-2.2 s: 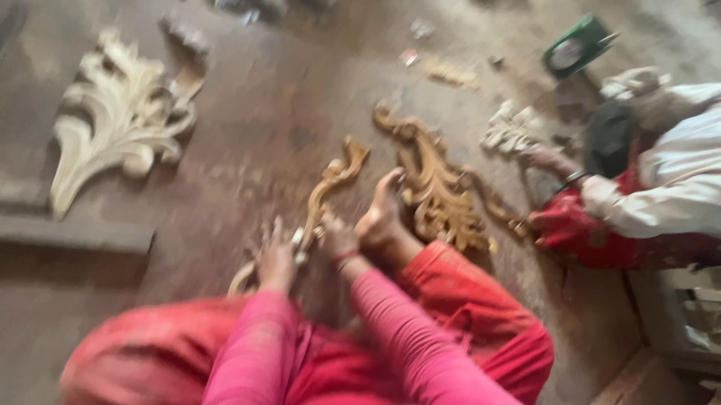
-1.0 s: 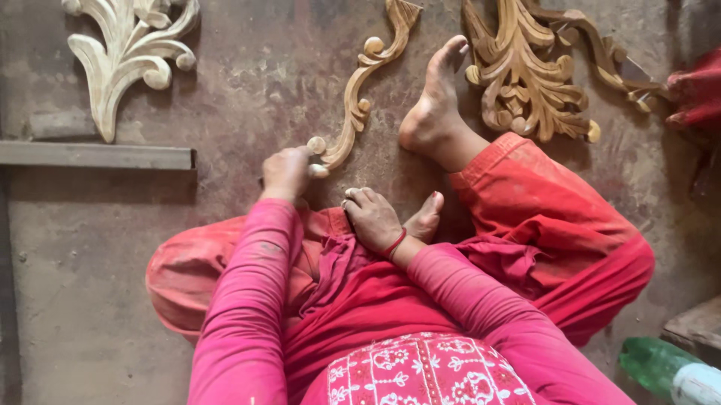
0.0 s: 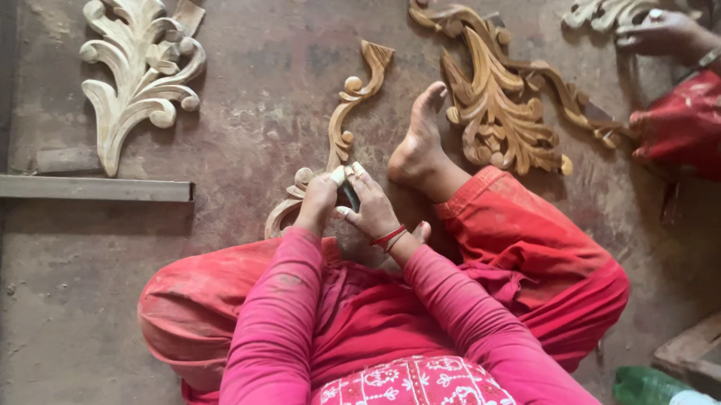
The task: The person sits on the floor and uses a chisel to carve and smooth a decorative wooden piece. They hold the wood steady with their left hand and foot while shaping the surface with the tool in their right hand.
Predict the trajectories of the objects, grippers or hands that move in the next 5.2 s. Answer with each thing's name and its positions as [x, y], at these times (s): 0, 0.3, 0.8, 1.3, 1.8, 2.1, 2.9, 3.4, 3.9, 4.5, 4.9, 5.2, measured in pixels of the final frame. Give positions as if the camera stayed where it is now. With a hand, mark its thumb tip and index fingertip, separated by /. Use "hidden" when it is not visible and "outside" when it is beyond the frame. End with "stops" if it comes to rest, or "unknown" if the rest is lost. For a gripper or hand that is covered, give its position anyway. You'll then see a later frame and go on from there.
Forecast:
slender S-curved carved wooden scroll: [337, 152] [331, 166] [336, 158] [335, 151] [330, 160] [329, 166] [340, 160] stops
small folded piece of sandpaper: [350, 195] [341, 182] [326, 176] [328, 166] hidden hidden [355, 155] [356, 161] [376, 139] [358, 134] [356, 138] [374, 133]
left hand: [338, 171]/[347, 178] [332, 197]/[313, 171] [335, 198]/[325, 185] [333, 198]/[325, 185] [330, 194]/[322, 178] [334, 195]/[324, 180] [351, 183]/[332, 176] [349, 181]/[330, 174] [349, 182]/[331, 175] [351, 180]/[331, 173] stops
right hand: [345, 213]/[354, 179] [352, 197]/[345, 176] [335, 185]/[330, 167] [342, 180]/[334, 163] [347, 185]/[338, 169] [367, 186]/[362, 166] [350, 156]/[356, 145] [345, 154]/[350, 147] [363, 147]/[373, 142] [352, 139]/[363, 134] [354, 143]/[361, 138] [364, 142]/[370, 133]

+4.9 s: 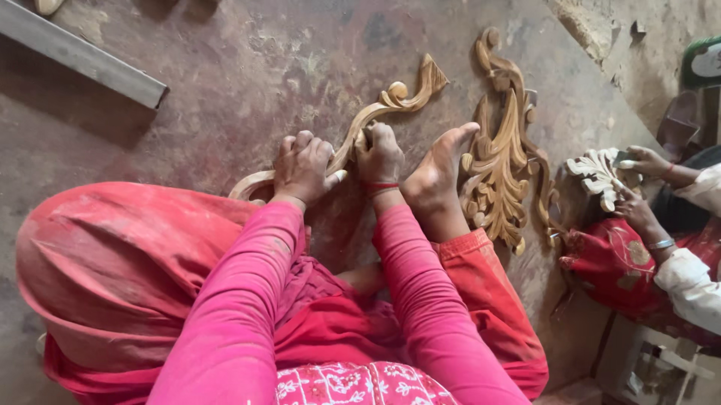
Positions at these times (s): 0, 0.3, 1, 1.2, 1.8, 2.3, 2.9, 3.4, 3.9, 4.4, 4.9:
slender S-curved carved wooden scroll: [344, 152] [346, 152] [348, 137] [354, 134] [353, 129] [350, 118] [328, 137] [330, 140] [335, 150] [317, 144] [325, 151]
small folded piece of sandpaper: [367, 136] [385, 140] [342, 153] [345, 156] [343, 136] [341, 120] [364, 194] [356, 200] [356, 204] [363, 206] [348, 202]
left hand: [344, 178]/[329, 160] [345, 178]/[329, 158] [336, 175]/[327, 157] [333, 180]/[327, 160] [322, 164]/[325, 157] [329, 168]/[325, 148] [307, 178]/[308, 151] [311, 182]/[305, 159] [314, 172]/[322, 137] [301, 192]/[297, 154] [304, 195]/[302, 170]
right hand: [363, 140]/[372, 139] [371, 144]/[382, 138] [348, 177]/[353, 153] [341, 166]/[344, 143] [350, 142]/[356, 128] [346, 153]/[345, 140] [359, 213]/[363, 193] [349, 218]/[353, 200] [347, 224]/[357, 201] [351, 226]/[364, 202] [337, 222]/[346, 204]

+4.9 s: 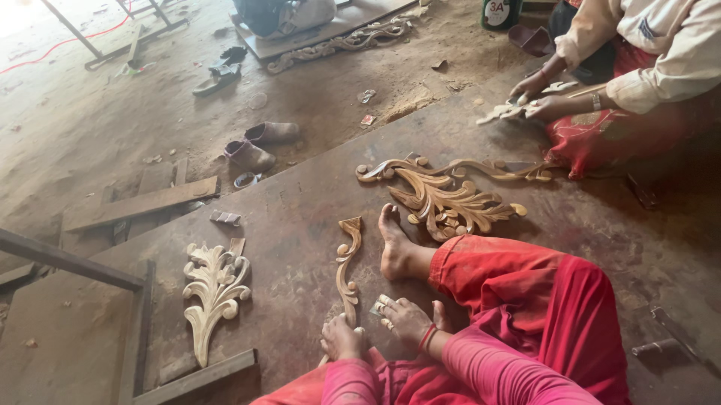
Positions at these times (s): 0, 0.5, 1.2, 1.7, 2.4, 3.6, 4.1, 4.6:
slender S-curved carved wooden scroll: [345, 295] [330, 306] [338, 276] [337, 267] [339, 259] [347, 268] [331, 280] [332, 282]
small folded piece of sandpaper: [379, 307] [330, 328] [332, 271] [343, 261] [342, 253] [348, 269] [338, 289] [329, 295]
left hand: [358, 329]/[346, 317] [340, 305]/[340, 302] [337, 272]/[327, 274] [340, 264]/[340, 262] [342, 264]/[336, 263] [354, 270]/[348, 273] [336, 288]/[343, 288] [340, 308]/[335, 295]
right hand: [385, 325]/[379, 309] [348, 334]/[344, 310] [308, 346]/[312, 348] [315, 358]/[319, 358] [320, 356]/[324, 355] [323, 358]/[328, 351] [338, 306]/[334, 277] [333, 291]/[326, 277]

